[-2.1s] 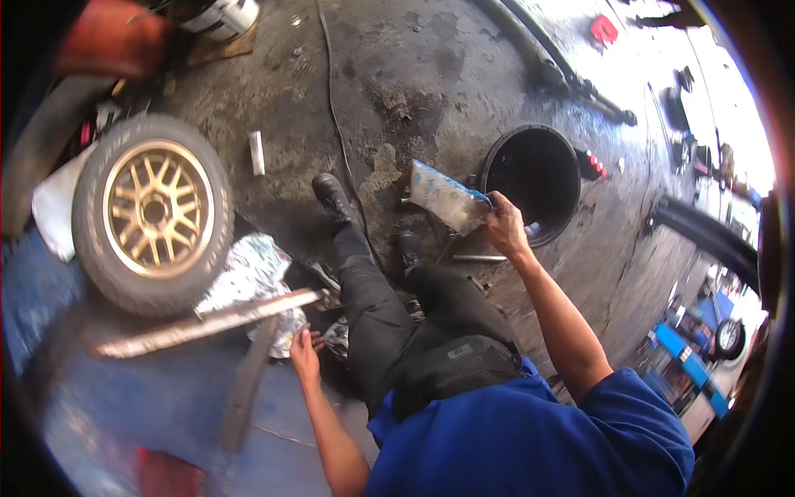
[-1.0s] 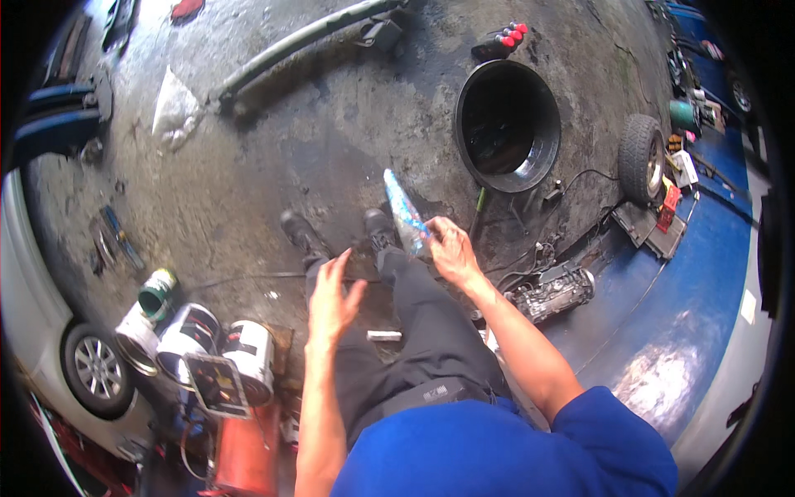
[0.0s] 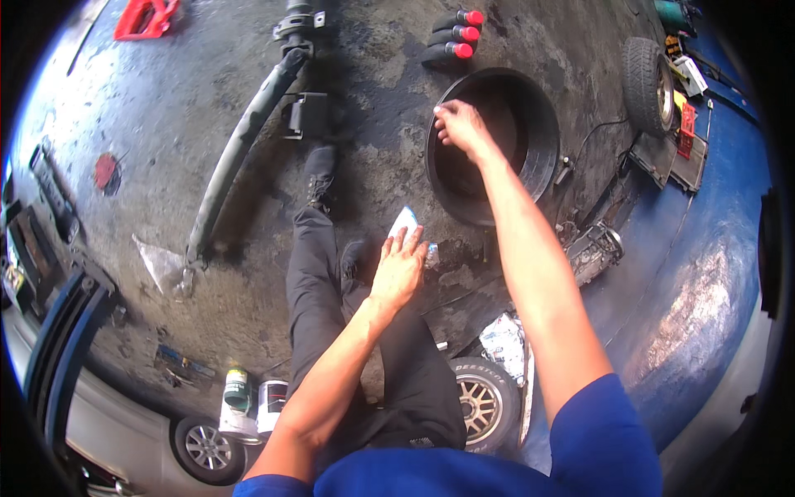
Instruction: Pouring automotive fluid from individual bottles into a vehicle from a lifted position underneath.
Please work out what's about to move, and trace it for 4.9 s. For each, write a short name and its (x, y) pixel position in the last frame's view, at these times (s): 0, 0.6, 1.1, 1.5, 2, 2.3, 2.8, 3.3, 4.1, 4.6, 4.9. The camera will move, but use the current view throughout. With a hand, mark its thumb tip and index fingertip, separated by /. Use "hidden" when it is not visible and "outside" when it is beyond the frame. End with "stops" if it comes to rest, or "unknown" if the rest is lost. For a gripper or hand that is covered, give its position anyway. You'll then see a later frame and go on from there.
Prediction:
silver and blue plastic pouch: (405, 229) (383, 232) (358, 282) (353, 282) (368, 254) (364, 261) (367, 273) (357, 240) (354, 258) (398, 312) (389, 244)
black fluid bottle with red cap: (446, 55) (445, 62) (370, 208) (366, 213) stops
black fluid bottle with red cap: (452, 37) (452, 37) (452, 37) (452, 37) (451, 48) (396, 121) (382, 176) stops
black fluid bottle with red cap: (456, 21) (456, 21) (456, 21) (456, 21) (456, 21) (456, 21) (456, 21) (456, 32) (418, 100) (427, 251) (426, 249)
red bottle cap: (475, 17) (475, 17) (475, 17) (475, 17) (475, 17) (475, 17) (475, 17) (472, 30) (444, 95) (442, 247) hidden
left hand: (417, 263)/(423, 242) (399, 243)/(406, 230) (382, 298)/(381, 295) (380, 293)/(378, 290) (397, 259)/(395, 259) (393, 271)/(390, 270) (394, 283)/(392, 281) (386, 243)/(384, 243) (381, 285)/(379, 282) (388, 325)/(387, 322) (402, 297)/(402, 292)
right hand: (435, 107)/(435, 111) (449, 59)/(464, 64) (368, 227)/(378, 207) (399, 128)/(420, 117) (454, 48)/(472, 48) (393, 137)/(407, 134) (380, 175)/(400, 162) (464, 25)/(482, 21) (442, 91)/(454, 90) (437, 247)/(443, 242) (440, 246)/(448, 241)

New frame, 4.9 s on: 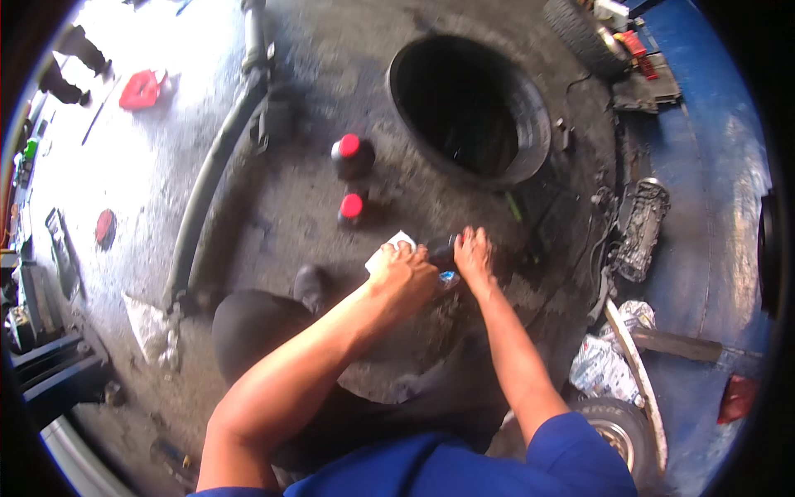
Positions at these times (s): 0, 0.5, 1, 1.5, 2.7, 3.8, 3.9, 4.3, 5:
silver and blue plastic pouch: (390, 250) (425, 304) (423, 307) (433, 302) (400, 304) stops
black fluid bottle with red cap: (445, 252) (446, 257) (448, 263) (450, 269) (450, 287) (440, 305) (452, 310) (443, 292) (462, 327)
left hand: (415, 285)/(415, 281) (425, 262)/(430, 249) (418, 263)/(422, 253) (435, 261)/(435, 248) (449, 295)/(453, 271) (435, 276)/(428, 262) (440, 282)/(438, 270) (439, 253)/(426, 246) (472, 292)/(473, 270)
right hand: (459, 236)/(467, 230) (440, 253)/(454, 231) (437, 256)/(449, 235) (443, 259)/(443, 244) (437, 285)/(452, 261) (427, 310)/(447, 270) (435, 321)/(451, 275) (427, 310)/(448, 280) (447, 316)/(464, 278)

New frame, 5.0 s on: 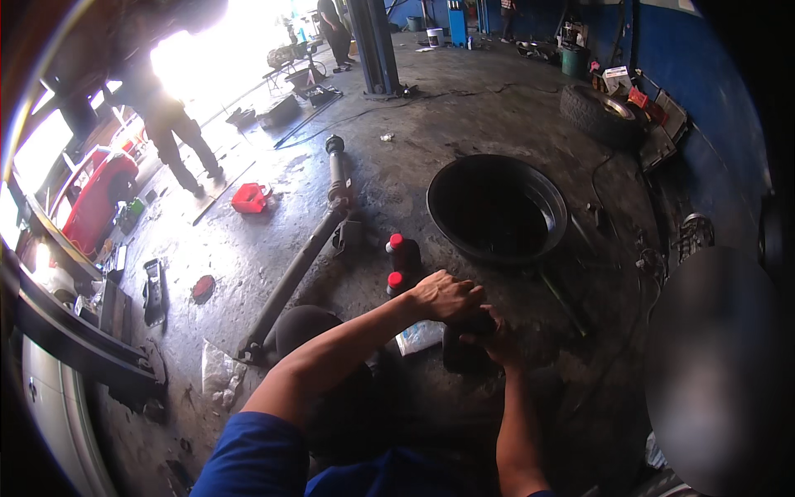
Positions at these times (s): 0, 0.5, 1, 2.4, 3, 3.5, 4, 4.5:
black fluid bottle with red cap: (467, 338) (464, 333) (465, 330) (461, 315) (524, 315) (508, 325) (481, 315) (498, 322)
left hand: (474, 308)/(474, 291) (469, 301)/(464, 288) (467, 307)/(462, 294) (451, 286)/(448, 286) (377, 260)/(376, 262) (371, 293)/(343, 290) (385, 209)/(386, 203) (448, 308)/(450, 304)
right hand: (458, 337)/(474, 307) (454, 333)/(474, 306) (454, 334)/(474, 307) (448, 322)/(466, 311) (512, 315)/(535, 316) (493, 325)/(518, 313) (502, 312)/(497, 312) (500, 305)/(497, 308)

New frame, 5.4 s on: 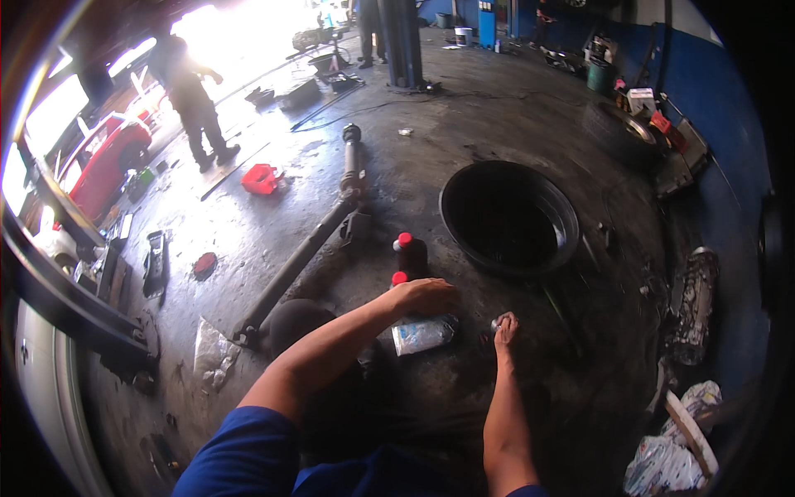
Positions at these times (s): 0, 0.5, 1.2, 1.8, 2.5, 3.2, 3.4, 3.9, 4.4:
black fluid bottle with red cap: (492, 334) (489, 336) (493, 334) (499, 338) (488, 335) (502, 336) (510, 341) (512, 339) (514, 347)
left hand: (458, 311)/(454, 304) (451, 310)/(446, 306) (460, 313)/(454, 306) (467, 319)/(467, 312) (461, 315)/(460, 304) (498, 320)/(500, 316) (499, 326)/(497, 324) (512, 327)/(505, 322) (511, 339)/(510, 335)
right hand: (501, 319)/(500, 322) (497, 323)/(496, 320) (503, 323)/(505, 323) (503, 326)/(505, 325) (501, 326)/(503, 325) (485, 335)/(511, 330) (486, 339)/(509, 333) (489, 341)/(503, 327) (492, 342)/(507, 328)

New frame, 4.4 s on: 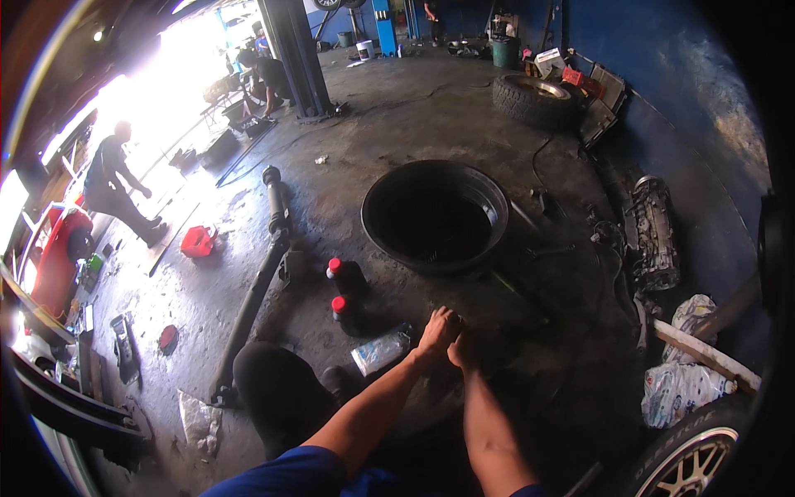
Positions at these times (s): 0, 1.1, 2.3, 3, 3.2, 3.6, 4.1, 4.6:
black fluid bottle with red cap: (456, 332) (450, 321) (439, 319) (437, 326) stops
left hand: (459, 323)/(457, 319) (448, 316)/(442, 318) (386, 322)/(376, 322) (268, 265)/(268, 266) (207, 316)/(207, 318) (229, 424)/(223, 418) (311, 314)/(304, 301) (312, 329)/(299, 300)
right hand: (444, 331)/(454, 313) (441, 335)/(460, 317) (436, 332)/(454, 312) (410, 367)/(420, 364) (385, 367)/(394, 363) (387, 370)/(395, 367) (386, 351)/(392, 345) (388, 342)/(399, 329)

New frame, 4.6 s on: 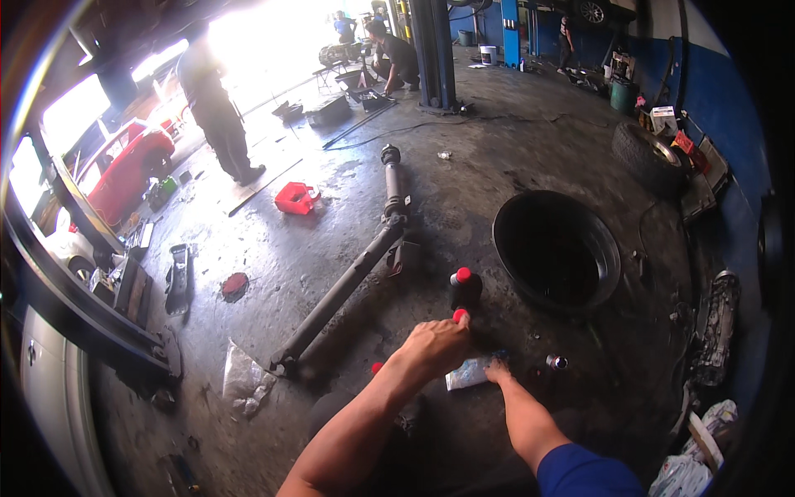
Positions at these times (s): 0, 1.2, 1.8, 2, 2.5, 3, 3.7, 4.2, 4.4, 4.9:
silver and blue plastic pouch: (472, 373) (468, 385) (467, 388) (467, 384) (452, 386) (460, 385) (463, 386) (471, 382) (451, 389) (474, 390)
left hand: (474, 349)/(465, 315) (469, 322)/(447, 308) (472, 332)/(452, 317) (476, 331)/(455, 317) (469, 338)/(463, 324) (468, 343)/(455, 325) (466, 339)/(463, 328) (472, 344)/(462, 333) (468, 349)/(461, 341) (487, 365)/(485, 364)
right hand: (481, 366)/(493, 357) (492, 390)/(493, 382) (488, 387)/(485, 390) (488, 380)/(484, 387) (484, 383)/(483, 382) (481, 381)/(479, 384) (485, 381)/(491, 378) (490, 373)/(496, 373) (491, 378)/(495, 375) (504, 384)/(511, 376)

